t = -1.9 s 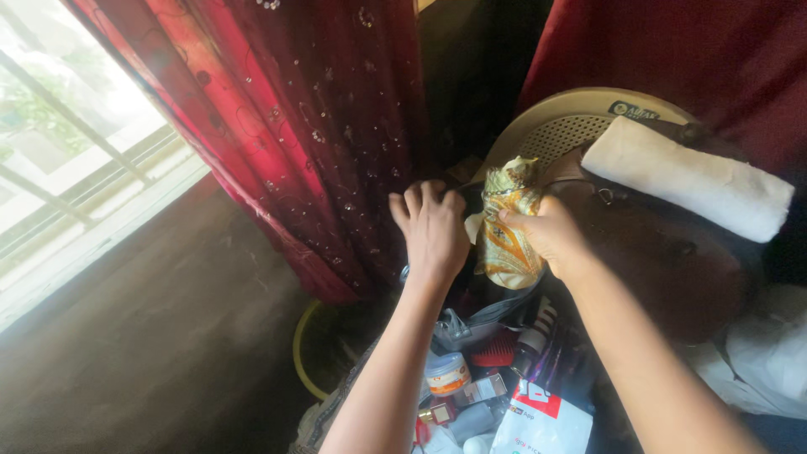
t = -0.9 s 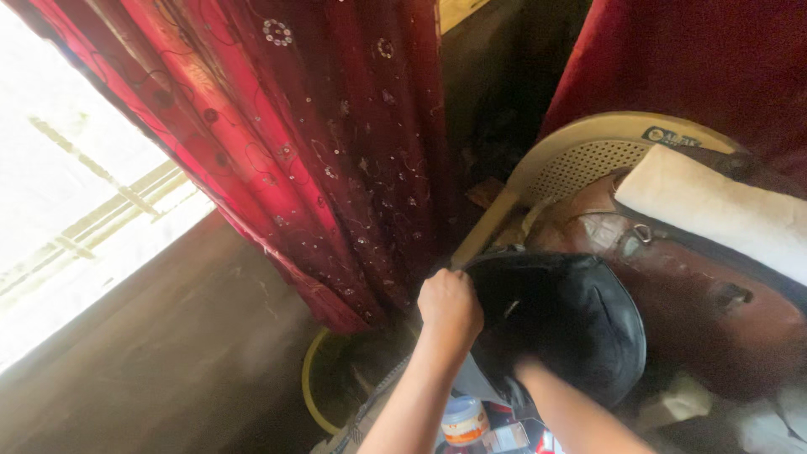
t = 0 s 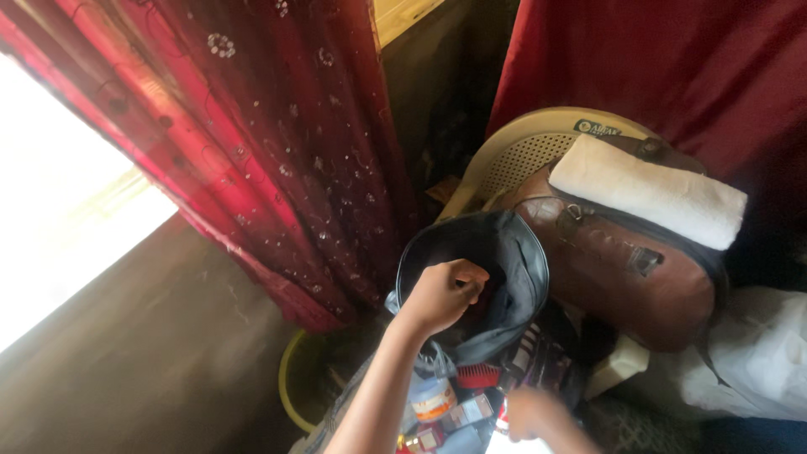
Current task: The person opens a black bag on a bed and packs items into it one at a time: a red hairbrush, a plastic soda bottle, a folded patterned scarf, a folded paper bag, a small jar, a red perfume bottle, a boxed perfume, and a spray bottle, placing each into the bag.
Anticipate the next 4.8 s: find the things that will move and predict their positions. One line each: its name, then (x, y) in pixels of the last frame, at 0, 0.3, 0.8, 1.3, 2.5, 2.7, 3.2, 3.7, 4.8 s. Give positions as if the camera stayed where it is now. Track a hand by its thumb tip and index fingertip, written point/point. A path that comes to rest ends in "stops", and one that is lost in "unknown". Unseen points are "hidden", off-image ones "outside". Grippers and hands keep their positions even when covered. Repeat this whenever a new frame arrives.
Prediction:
white printed shopping bag: (514, 435) (531, 416) (548, 308) (526, 211) (632, 329) (654, 366) (586, 333) (631, 289) (582, 302)
left hand: (477, 285)/(486, 276) (509, 302)/(500, 295) (469, 252)/(473, 245) (426, 220)/(427, 199) (463, 235)/(407, 232) (502, 307)/(439, 175) (406, 186)/(417, 185) (436, 212)/(416, 164) (473, 248)/(481, 231)
right hand: (519, 399)/(520, 388) (535, 396)/(540, 395) (543, 232)/(545, 197) (589, 226)/(581, 214) (727, 175)/(743, 152) (702, 213)/(702, 185) (679, 218)/(650, 220) (742, 199)/(793, 132) (595, 289)/(615, 242)

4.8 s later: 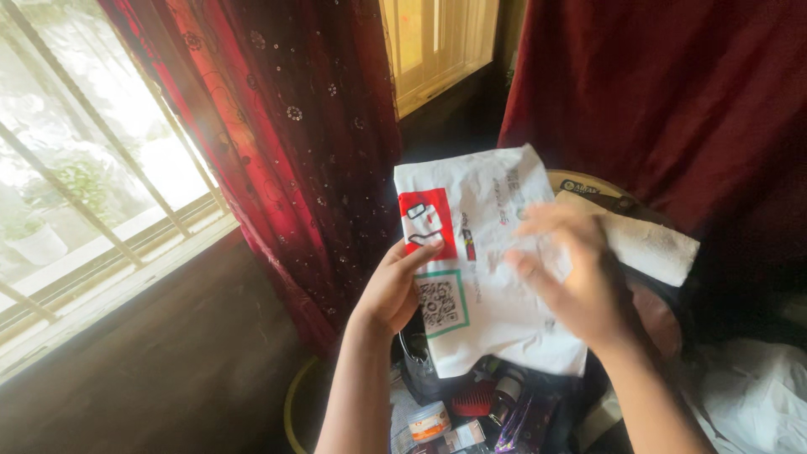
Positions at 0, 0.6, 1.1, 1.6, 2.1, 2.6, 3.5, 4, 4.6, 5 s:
black bag: (426, 372) (426, 372) (426, 372) (426, 372) (426, 372) (426, 372) (459, 280) (471, 290) (458, 276) (471, 334)
white printed shopping bag: (485, 262) (500, 304) (502, 343) (484, 275) (466, 217) (472, 299) hidden hidden hidden (458, 337)
left hand: (436, 242)/(445, 235) (444, 258)/(421, 235) (478, 252)/(449, 197) (427, 210)/(451, 225) (444, 208)/(475, 222) (466, 290)/(471, 274) (468, 366)/(467, 359) (484, 355)/(482, 353) (438, 300)/(440, 299) (411, 340)/(409, 333)
right hand: (503, 263)/(517, 236) (533, 243)/(581, 198) (478, 301)/(472, 261) (516, 223)/(495, 226) (499, 235)/(485, 221) (477, 265)/(471, 265) (487, 372)/(471, 352) (477, 373)/(472, 362) (444, 323)/(441, 321) (435, 418)/(444, 414)

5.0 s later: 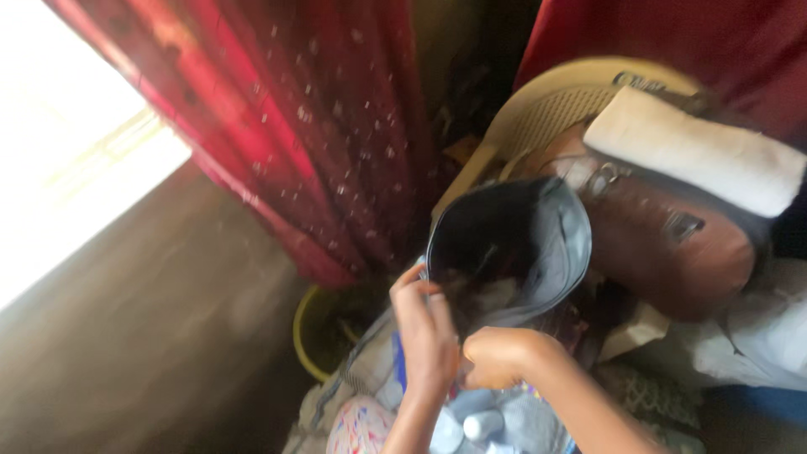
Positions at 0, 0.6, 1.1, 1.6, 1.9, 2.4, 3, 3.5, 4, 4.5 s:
small jar with orange label: (444, 355) (445, 346) (446, 339) (502, 250) (526, 173) (620, 230) (666, 221) (618, 221) (610, 258) (616, 262)
left hand: (436, 300)/(432, 290) (445, 365)/(444, 326) (439, 341)/(435, 338) (462, 251)/(475, 206) (528, 150)/(488, 123) (645, 216)/(599, 133) (663, 134)/(561, 106) (640, 221)/(558, 154) (542, 196)/(567, 196) (550, 185)/(597, 211)
right hand: (466, 387)/(474, 379) (458, 360)/(448, 321) (454, 357)/(449, 342) (502, 265)/(537, 234) (555, 202)/(564, 141) (623, 268)/(638, 136) (578, 263)/(786, 101) (681, 205)/(621, 161) (625, 313)/(631, 224) (636, 325)/(617, 196)

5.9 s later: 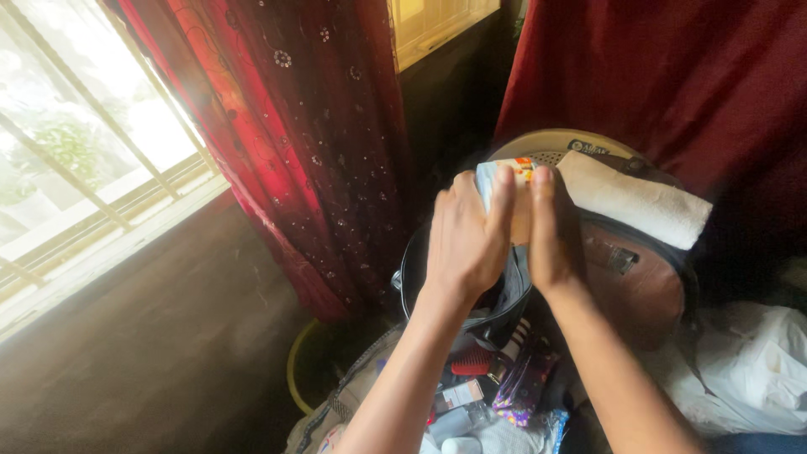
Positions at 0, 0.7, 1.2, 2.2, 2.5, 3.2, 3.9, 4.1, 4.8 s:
black bag: (485, 300) (485, 300) (485, 300) (485, 300) (479, 269) (496, 275) (483, 301) (473, 288) (487, 276)
small jar with orange label: (509, 195) (510, 197) (476, 219) (467, 211) (479, 259) (477, 277) (475, 293) stops
left hand: (508, 180)/(488, 179) (482, 169)/(486, 169) (427, 204)/(482, 185) (436, 190)/(467, 195) (453, 235)/(451, 247) (486, 338)/(481, 331) (467, 322)/(461, 318) (475, 232)/(475, 230) (481, 293)/(473, 285)
right hand: (549, 168)/(519, 159) (540, 187)/(522, 163) (528, 183)/(510, 198) (480, 186)/(471, 188) (468, 247)/(472, 245) (496, 312)/(500, 304) (479, 269)/(497, 246) (481, 235)/(492, 222) (493, 318)/(489, 312)

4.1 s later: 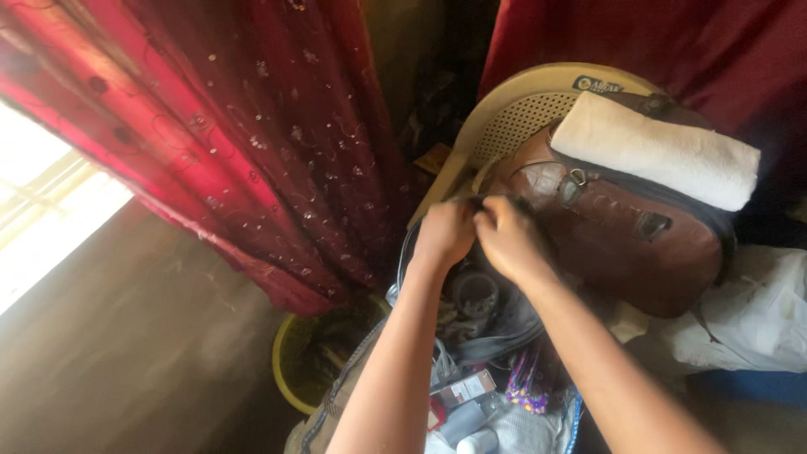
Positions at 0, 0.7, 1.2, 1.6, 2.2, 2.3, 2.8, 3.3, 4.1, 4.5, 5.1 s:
black bag: (477, 284) (492, 268) stops
red perfume bottle: (435, 414) hidden hidden hidden (457, 403) (457, 394) (496, 210) (632, 261) (649, 214) (513, 247) (531, 249)
gold perfume cap: hidden hidden hidden hidden (457, 427) (463, 428) (521, 169) (564, 170) (651, 171) outside (596, 211)
left hand: (473, 216)/(473, 211) (503, 313)/(492, 303) (486, 432)/(479, 429) (456, 385)/(453, 386) (459, 415)/(457, 393) (457, 424)/(457, 396) (495, 211)/(456, 211) (624, 202)/(569, 164) (609, 209)/(591, 216) (470, 181)/(540, 237) (524, 209)/(553, 230)
right hand: (483, 220)/(494, 201) (510, 326)/(503, 318) (500, 407)/(503, 408) (477, 372)/(470, 359) (473, 399)/(456, 365) (476, 417)/(462, 384) (524, 173)/(515, 170) (728, 136)/(591, 195) (624, 183)/(591, 175) (770, 169)/(719, 144) (597, 238)/(594, 199)

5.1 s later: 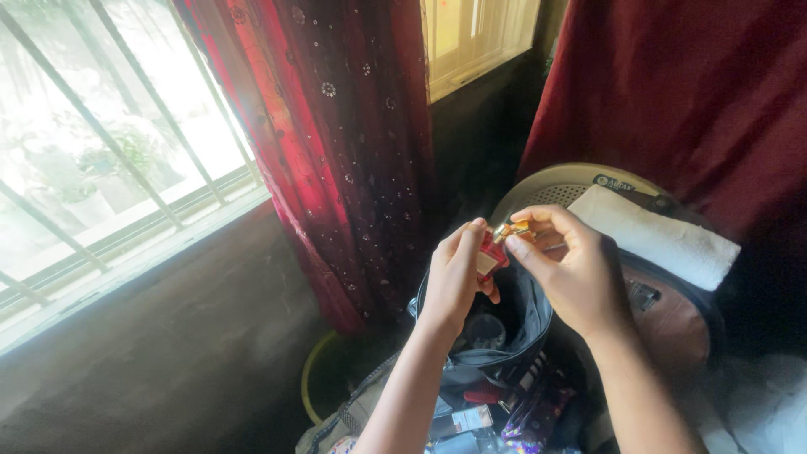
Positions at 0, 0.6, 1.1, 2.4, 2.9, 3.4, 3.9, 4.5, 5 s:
red perfume bottle: (488, 255) (508, 238) (520, 215) (519, 263) (509, 250) (501, 264) (499, 256) (477, 272) (490, 250)
gold perfume cap: (517, 230) hidden hidden hidden (508, 219) (502, 234) (511, 221) (502, 250) (507, 223)
left hand: (478, 224)/(499, 243) (473, 225)/(494, 216) (518, 245)/(516, 235) (519, 225)/(494, 225) (496, 224)/(508, 208) (496, 219)/(510, 226) (500, 232)/(518, 240) (476, 237)/(490, 248) (471, 215)/(490, 234)
right hand: (515, 244)/(518, 224) (493, 234)/(495, 228) (533, 206)/(511, 199) (507, 258)/(498, 257) (527, 240)/(509, 230) (522, 238)/(503, 240) (520, 217)/(533, 220) (516, 267)/(502, 242) (502, 234)/(515, 219)

